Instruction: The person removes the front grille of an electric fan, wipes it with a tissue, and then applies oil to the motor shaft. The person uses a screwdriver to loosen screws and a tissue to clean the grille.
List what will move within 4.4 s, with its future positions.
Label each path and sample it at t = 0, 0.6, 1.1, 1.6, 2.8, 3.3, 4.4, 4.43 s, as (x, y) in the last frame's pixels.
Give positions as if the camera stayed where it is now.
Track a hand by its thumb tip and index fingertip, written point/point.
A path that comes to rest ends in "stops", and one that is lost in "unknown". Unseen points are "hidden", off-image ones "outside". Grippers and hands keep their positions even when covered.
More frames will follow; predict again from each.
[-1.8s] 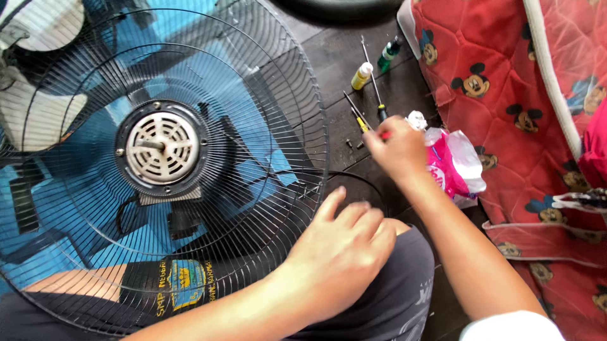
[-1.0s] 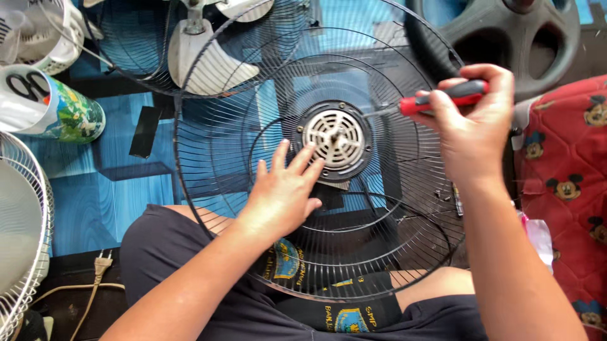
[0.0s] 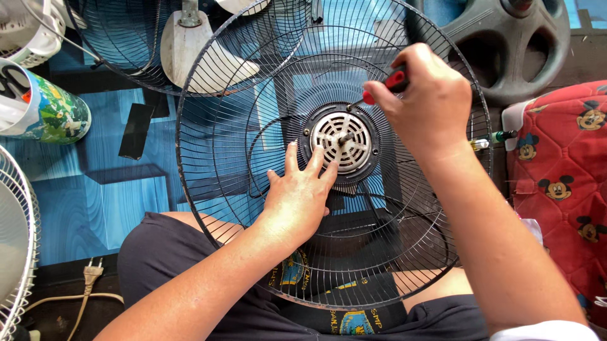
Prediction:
red and black screwdriver: (382, 88) (375, 85) (373, 91) (371, 93) (380, 81) (381, 81) (384, 77) (383, 76)
left hand: (325, 214)/(336, 160) (324, 215)/(338, 161) (325, 213)/(339, 161) (324, 215)/(339, 160) (348, 138)/(348, 96) stops
right hand: (367, 82)/(401, 67) (367, 80)/(397, 63) (362, 98)/(379, 80) (359, 83)/(375, 58) (369, 74)/(392, 54) (369, 76)/(393, 56) (377, 76)/(396, 47) (376, 76)/(398, 49)

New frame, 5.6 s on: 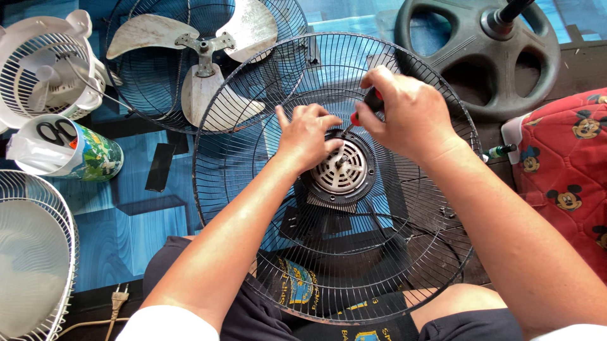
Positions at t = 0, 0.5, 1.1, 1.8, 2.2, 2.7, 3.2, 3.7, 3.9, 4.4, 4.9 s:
red and black screwdriver: (363, 110) (370, 106) (424, 106) (394, 150) (510, 193) (547, 248) (442, 226) (573, 211) (603, 219) (471, 185) (323, 156)
small dark screw: (342, 134) (344, 133) (343, 135) (361, 106) (467, 180) (439, 218) (426, 235) hidden hidden hidden hidden
left hand: (342, 147)/(340, 123) (346, 139)/(342, 131) (344, 142)/(346, 130) (361, 108)/(365, 103) (459, 169)/(464, 167) (509, 293)/(512, 282) (421, 233)/(417, 219) outside outside outside (335, 237)/(318, 185)
right hand: (356, 111)/(368, 85) (375, 109)/(378, 84) (434, 92)/(441, 81) (388, 161)/(387, 147) (472, 189)/(482, 166) (520, 243)/(533, 236) (436, 230)/(446, 225) (559, 223)/(568, 214) outside (487, 177)/(499, 165) (322, 147)/(331, 132)

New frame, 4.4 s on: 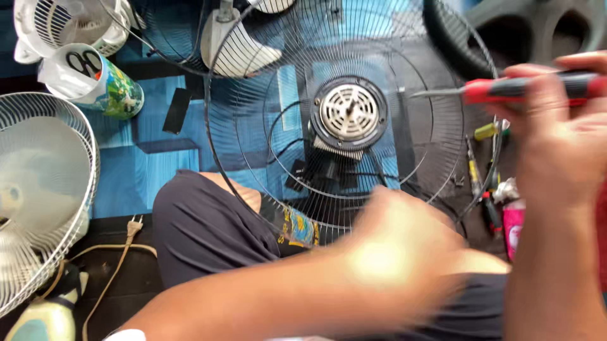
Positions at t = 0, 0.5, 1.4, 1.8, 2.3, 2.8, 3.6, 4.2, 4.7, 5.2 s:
red and black screwdriver: (503, 90) (351, 71) (336, 69) (325, 69) (329, 64) (327, 69) (328, 65) (332, 60) stops
left hand: (409, 290)/(409, 279) (351, 168)/(340, 117) (351, 167)/(344, 117) (350, 167)/(343, 119) (350, 166)/(344, 118) (351, 165)/(343, 118) (353, 164)/(345, 116) (352, 165)/(344, 117) (353, 163)/(346, 114) (323, 111)/(318, 87)
right hand: (522, 77)/(538, 65) (351, 63)/(362, 45) (315, 71)/(350, 69) (312, 69)/(340, 52) (320, 72)/(336, 55) (317, 74)/(327, 40) (318, 69)/(328, 35) (320, 74)/(336, 48) (324, 69)/(335, 38) (324, 63)/(341, 35)

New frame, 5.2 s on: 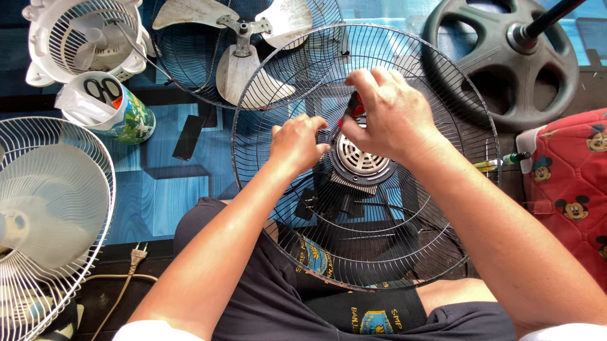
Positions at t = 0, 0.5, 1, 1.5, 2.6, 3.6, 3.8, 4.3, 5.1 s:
red and black screwdriver: (353, 109) (351, 106) (350, 109) (353, 109) outside (500, 237) (489, 235) (467, 261) (467, 261)
small dark screw: (332, 139) (332, 137) (331, 136) (332, 135) (547, 218) (447, 224) hidden hidden hidden
left hand: (331, 150)/(325, 127) (336, 150)/(336, 131) (336, 148)/(337, 133) (337, 143)/(337, 133) (536, 216)/(526, 185) (440, 220)/(439, 200) (486, 246)/(484, 229) (366, 239)/(369, 225) (235, 139)/(245, 137)
right hand: (341, 113)/(358, 88) (338, 112)/(352, 85) (338, 112)/(351, 81) (341, 113)/(350, 80) (548, 231)/(571, 220) (456, 229)/(468, 224) (468, 240)/(486, 227) (469, 231)/(478, 226) (489, 181)/(478, 177)

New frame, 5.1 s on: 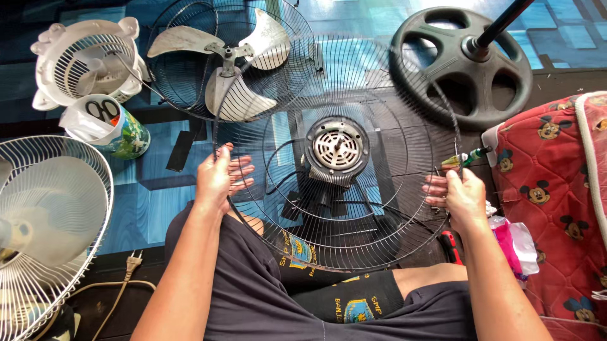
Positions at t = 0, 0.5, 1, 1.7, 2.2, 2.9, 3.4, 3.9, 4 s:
black wire fan grille: (337, 147) (355, 127) (354, 100) (399, 85) (394, 34) (400, 69) (378, 111) (380, 141) (381, 142)
crumpled white tissue: (489, 209) (489, 209) (489, 209) (489, 209) (489, 209) (489, 209) (489, 209) (515, 200) (503, 190)
left hand: (223, 147)/(232, 146) (217, 146)/(231, 144) (220, 148)/(233, 140) (309, 189)/(248, 135) (343, 130)/(313, 130) (236, 145)/(261, 174) (248, 164)/(269, 193) (253, 186)/(270, 214) (253, 187)/(271, 214)
right hand: (450, 170)/(442, 168) (490, 187)/(458, 182) (452, 193)/(449, 174) (510, 184)/(493, 164) (589, 97)/(550, 75) (500, 177)/(466, 174) (484, 228)/(493, 220) (518, 205)/(521, 199) (506, 199)/(508, 193)

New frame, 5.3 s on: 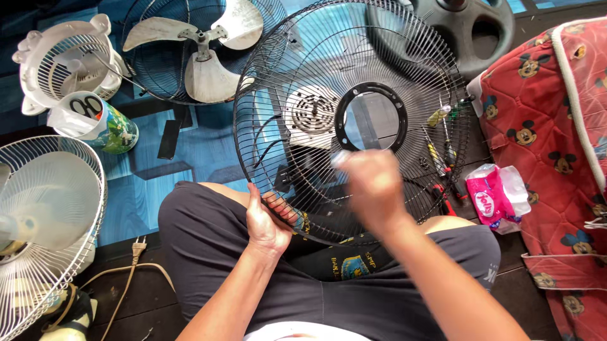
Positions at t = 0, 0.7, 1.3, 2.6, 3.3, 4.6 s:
black wire fan grille: (370, 120) (381, 132) (369, 135) (368, 135) (366, 137) (358, 133)
crumpled white tissue: (340, 159) (368, 163) (317, 172) (329, 203) (386, 178) (371, 53)
left hand: (246, 184)/(266, 205) (223, 101)/(239, 112) (222, 108)/(229, 138) (231, 105)/(236, 134) (229, 111)/(234, 139) (223, 120)/(231, 148)
right hand: (350, 174)/(340, 164) (368, 167)/(365, 160) (319, 190)/(310, 174) (339, 215)/(337, 202) (391, 187)/(389, 175) (368, 66)/(366, 49)

